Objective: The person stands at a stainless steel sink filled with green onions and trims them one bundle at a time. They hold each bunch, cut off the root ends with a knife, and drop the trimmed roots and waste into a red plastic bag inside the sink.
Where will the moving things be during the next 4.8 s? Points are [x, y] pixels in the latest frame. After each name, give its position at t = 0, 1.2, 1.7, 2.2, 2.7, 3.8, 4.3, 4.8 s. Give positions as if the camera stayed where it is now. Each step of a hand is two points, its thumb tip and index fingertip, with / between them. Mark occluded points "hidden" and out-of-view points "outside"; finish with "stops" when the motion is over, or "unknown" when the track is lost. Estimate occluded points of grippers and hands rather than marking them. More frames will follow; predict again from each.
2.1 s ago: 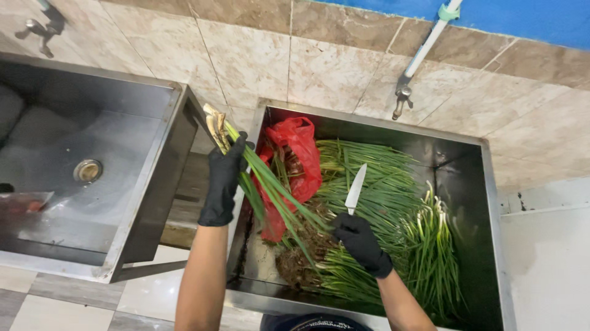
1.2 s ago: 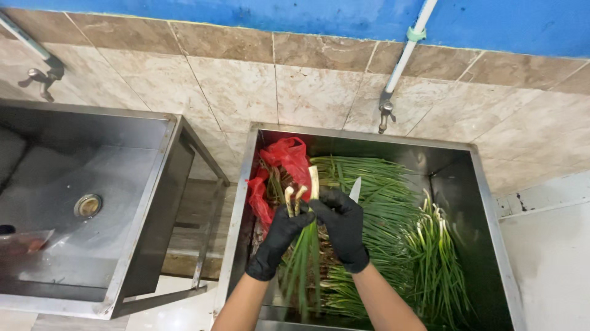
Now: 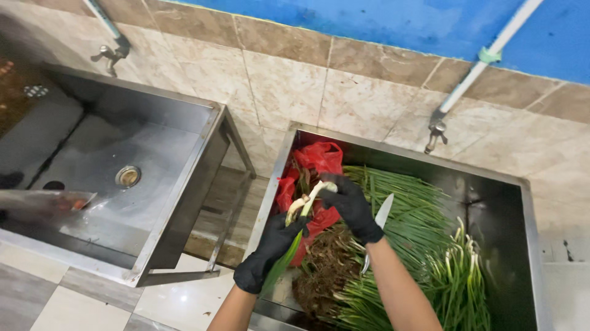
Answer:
small bunch of trimmed green onions: [290, 239] [312, 245] [329, 238] [324, 225] [322, 222] [301, 226] [300, 225] [286, 236]
single thick green onion: [306, 207] [375, 252] [474, 283] hidden hidden hidden hidden hidden
left hand: [303, 219]/[307, 221] [324, 219]/[334, 217] [333, 209]/[346, 205] [327, 195]/[333, 178] [331, 204]/[333, 202] [312, 209]/[317, 209] [308, 208]/[311, 204] [283, 206]/[292, 209]
right hand: [328, 192]/[325, 180] [408, 230]/[395, 229] [379, 248]/[379, 236] [334, 205]/[331, 197] [339, 198]/[335, 193] [329, 173]/[327, 166] [328, 162]/[327, 165] [311, 179]/[310, 175]

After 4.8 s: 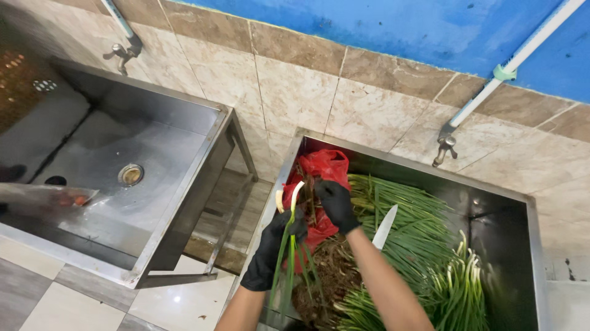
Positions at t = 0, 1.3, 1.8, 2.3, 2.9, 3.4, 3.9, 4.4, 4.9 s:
small bunch of trimmed green onions: [289, 244] [319, 233] [340, 225] [333, 235] [321, 227] [296, 238] [298, 234] [303, 226] [292, 241]
left hand: [288, 213]/[296, 217] [311, 198]/[328, 195] [350, 219]/[355, 202] [343, 220]/[344, 203] [333, 222]/[335, 213] [297, 216]/[313, 213] [303, 220]/[302, 209] [305, 226]/[307, 213] [287, 212]/[301, 206]
right hand: [317, 186]/[315, 182] [470, 238]/[480, 225] [352, 223]/[354, 211] [351, 220]/[352, 213] [365, 202]/[363, 204] [336, 182]/[339, 189] [308, 217]/[306, 210] [329, 198]/[329, 198] [319, 195]/[315, 182]

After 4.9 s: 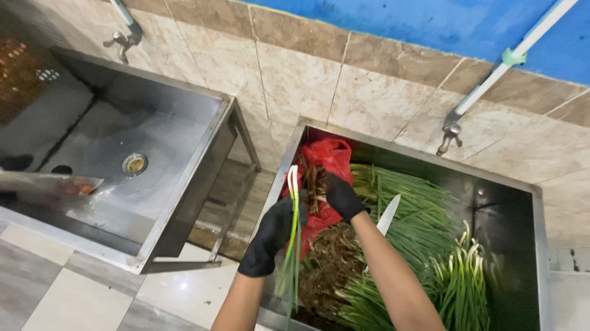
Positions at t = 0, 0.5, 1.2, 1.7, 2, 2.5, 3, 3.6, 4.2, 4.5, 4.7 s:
steel chef's knife: [384, 222] [384, 222] [384, 222] [384, 222] [394, 228] [430, 270] [439, 295] [429, 300] [435, 281] [442, 277] [448, 273]
small bunch of trimmed green onions: [294, 230] [314, 202] [392, 265] [468, 288] hidden hidden hidden hidden hidden hidden hidden
bunch of green onions with roots: hidden hidden hidden hidden hidden [371, 238] [371, 238] [360, 235] [370, 258] [375, 251] [376, 243]
left hand: [289, 201]/[302, 195] [308, 172]/[318, 160] [380, 268]/[379, 254] [310, 301]/[306, 294] [337, 279]/[343, 264] [351, 244]/[331, 241] [329, 215]/[317, 200] [332, 216]/[327, 199] [347, 266]/[338, 244] [351, 252]/[345, 232] [353, 241]/[349, 224]
right hand: [321, 185]/[317, 171] [337, 183]/[317, 179] [393, 260]/[388, 245] [424, 261]/[424, 257] [357, 249]/[365, 246] [415, 308]/[417, 303] outside/[432, 321] outside/[424, 324] [420, 318]/[418, 311] [422, 314]/[421, 308] [423, 312]/[424, 307]

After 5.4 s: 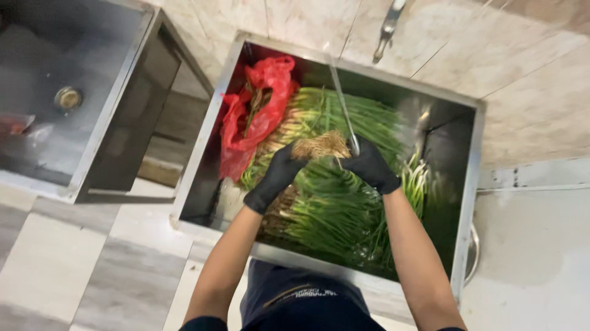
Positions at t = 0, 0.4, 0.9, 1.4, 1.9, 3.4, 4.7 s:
steel chef's knife: [344, 109] [455, 6] outside [345, 77] [353, 101] [298, 33] [291, 122]
bunch of green onions with roots: [327, 175] [395, 139] [319, 140] [287, 135] [248, 129] [256, 150] [246, 174]
left hand: [308, 159]/[311, 143] [287, 144]/[269, 138] [318, 112]/[338, 91] [293, 93]/[283, 69] [222, 87]/[209, 73] [256, 130]/[252, 110] [255, 135]/[254, 132]
right hand: [339, 160]/[337, 140] [403, 98]/[415, 64] [329, 77]/[318, 44] [302, 125]/[308, 118] [318, 149]/[320, 147] [278, 83]/[281, 79] [304, 141]/[313, 151]

